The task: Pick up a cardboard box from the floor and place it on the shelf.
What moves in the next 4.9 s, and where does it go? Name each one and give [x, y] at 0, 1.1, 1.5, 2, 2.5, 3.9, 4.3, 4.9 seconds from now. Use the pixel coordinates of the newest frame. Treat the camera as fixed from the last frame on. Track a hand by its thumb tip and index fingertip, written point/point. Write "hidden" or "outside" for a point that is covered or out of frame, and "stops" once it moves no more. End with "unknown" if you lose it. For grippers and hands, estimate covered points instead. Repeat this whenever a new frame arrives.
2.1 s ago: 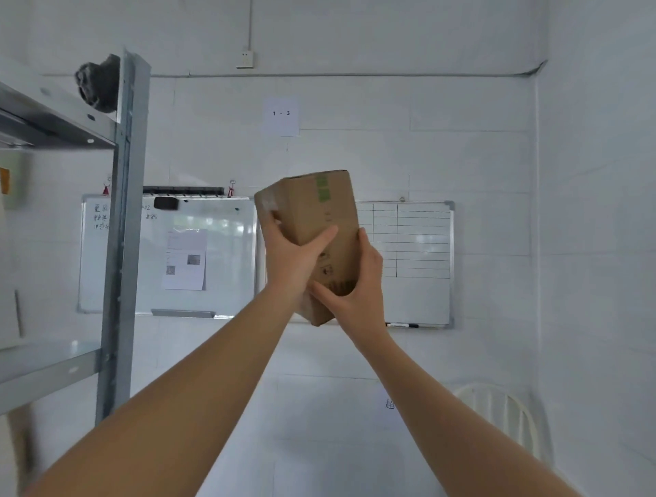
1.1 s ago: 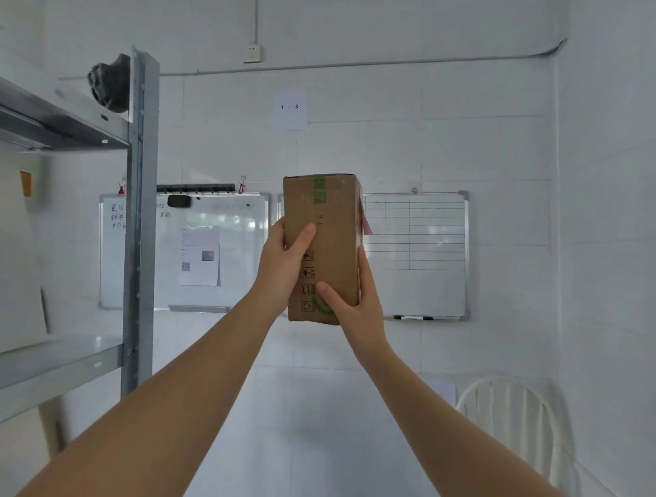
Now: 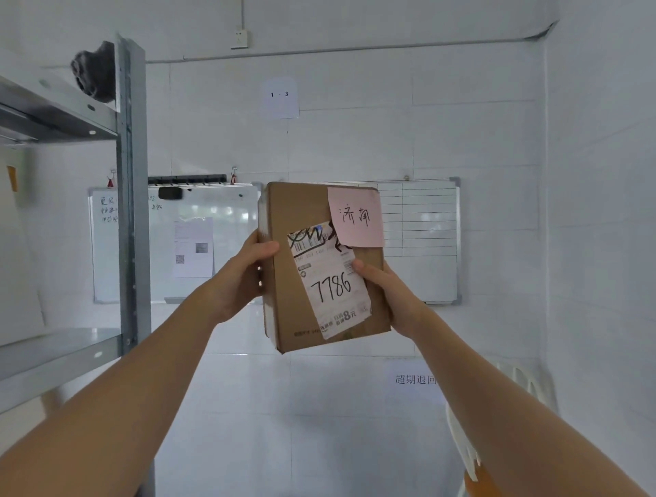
cardboard box with black logo: [324, 266] [299, 275] [267, 284] [108, 336] hidden hidden hidden hidden
left hand: [281, 247]/[290, 236] [261, 250]/[268, 245] [226, 256]/[223, 236] [64, 331]/outside unknown
right hand: [348, 267]/[342, 253] [320, 278]/[331, 244] [293, 287]/[300, 254] [153, 333]/[173, 272] unknown

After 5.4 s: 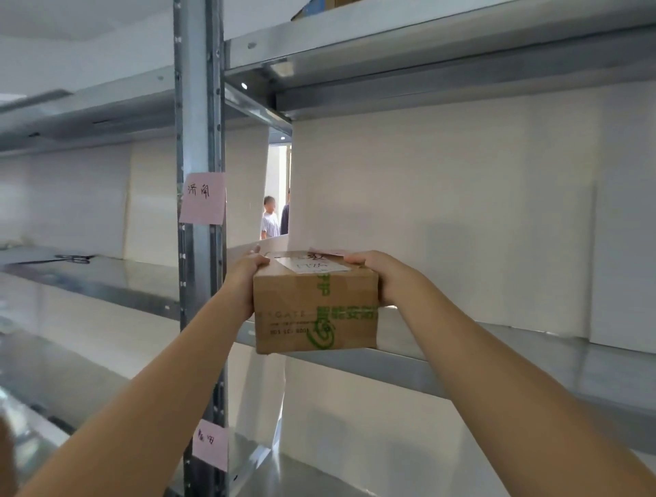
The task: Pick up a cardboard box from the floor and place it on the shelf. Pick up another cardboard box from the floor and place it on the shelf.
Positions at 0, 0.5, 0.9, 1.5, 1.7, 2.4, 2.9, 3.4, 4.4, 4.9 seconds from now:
cardboard box with black logo: [317, 302] [308, 299] [308, 297] [305, 289] [301, 290] [306, 287] [306, 287] hidden hidden hidden
left hand: [272, 261]/[262, 248] [271, 254]/[287, 262] [282, 266]/[285, 255] [284, 295]/[272, 244] [284, 294]/[272, 241] [331, 304]/[309, 244] [645, 409]/[587, 308] unknown
right hand: [340, 261]/[337, 273] [292, 309]/[298, 269] [311, 300]/[318, 261] [321, 286]/[318, 245] [321, 286]/[322, 258] [381, 308]/[395, 258] outside unknown

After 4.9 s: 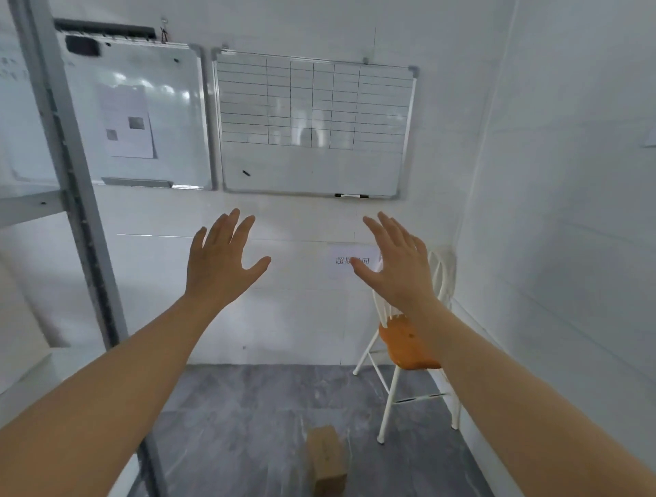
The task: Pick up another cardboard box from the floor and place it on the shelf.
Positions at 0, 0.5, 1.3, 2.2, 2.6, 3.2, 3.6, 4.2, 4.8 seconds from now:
cardboard box with green handwriting: [326, 460] [326, 460] [326, 460] [326, 459] [323, 421] [327, 247] [336, 170] [380, 126] [342, 135]
left hand: [267, 255]/[248, 214] [300, 285]/[288, 260] [310, 362]/[301, 351] [324, 448]/[315, 449] [320, 413]/[312, 408] [322, 241]/[312, 233] [329, 160]/[312, 147] [365, 114]/[338, 97] [331, 122]/[304, 106]
right hand: [352, 256]/[366, 216] [341, 277]/[348, 253] [330, 357]/[335, 344] [326, 448]/[336, 440] [323, 413]/[335, 402] [329, 242]/[346, 227] [340, 161]/[363, 141] [382, 114]/[416, 84] [346, 122]/[384, 94]

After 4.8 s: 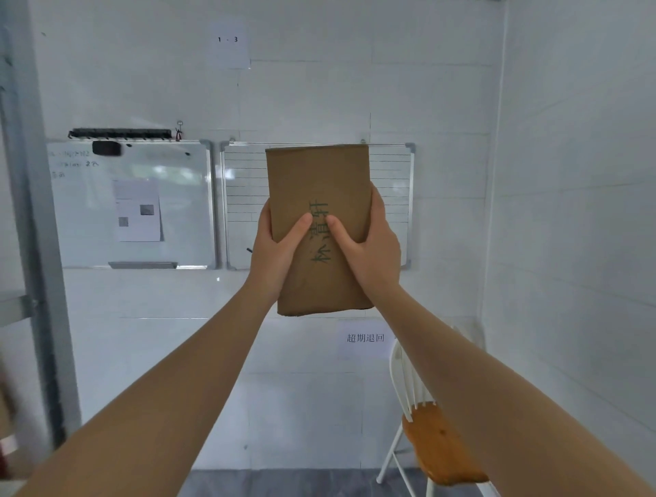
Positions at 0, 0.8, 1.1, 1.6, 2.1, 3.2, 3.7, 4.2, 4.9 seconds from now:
cardboard box with green handwriting: [321, 230] [266, 234] [273, 235] [302, 241] [298, 242] [280, 228] [292, 236] [312, 250] [297, 263]
left hand: [310, 214]/[283, 197] [254, 223]/[251, 213] [257, 210]/[236, 174] [311, 212]/[264, 186] [274, 205]/[269, 200] [273, 216]/[267, 216] [289, 219]/[250, 174] [320, 223]/[269, 204] [265, 240]/[274, 225]
right hand: [327, 213]/[370, 180] [332, 202]/[344, 196] [324, 205]/[354, 198] [329, 210]/[341, 219] [320, 225]/[352, 190] [353, 201]/[344, 189] [354, 209]/[359, 196] [335, 227]/[349, 221] [330, 242]/[340, 214]

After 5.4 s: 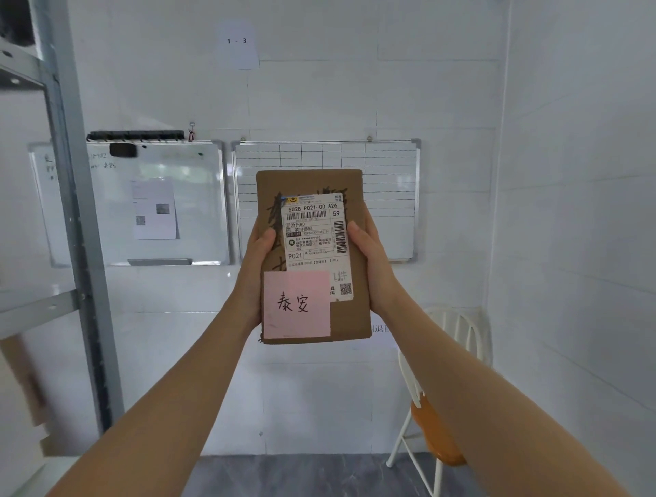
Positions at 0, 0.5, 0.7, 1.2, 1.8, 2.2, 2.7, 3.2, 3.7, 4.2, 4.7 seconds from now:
cardboard box with green handwriting: [313, 256] [281, 259] [266, 265] [7, 395] hidden hidden hidden hidden hidden hidden hidden
left hand: [280, 232]/[289, 227] [246, 230]/[259, 227] [233, 231]/[230, 229] outside unknown
right hand: [341, 226]/[346, 207] [317, 227]/[318, 205] [300, 227]/[294, 205] [104, 285]/[71, 224] unknown

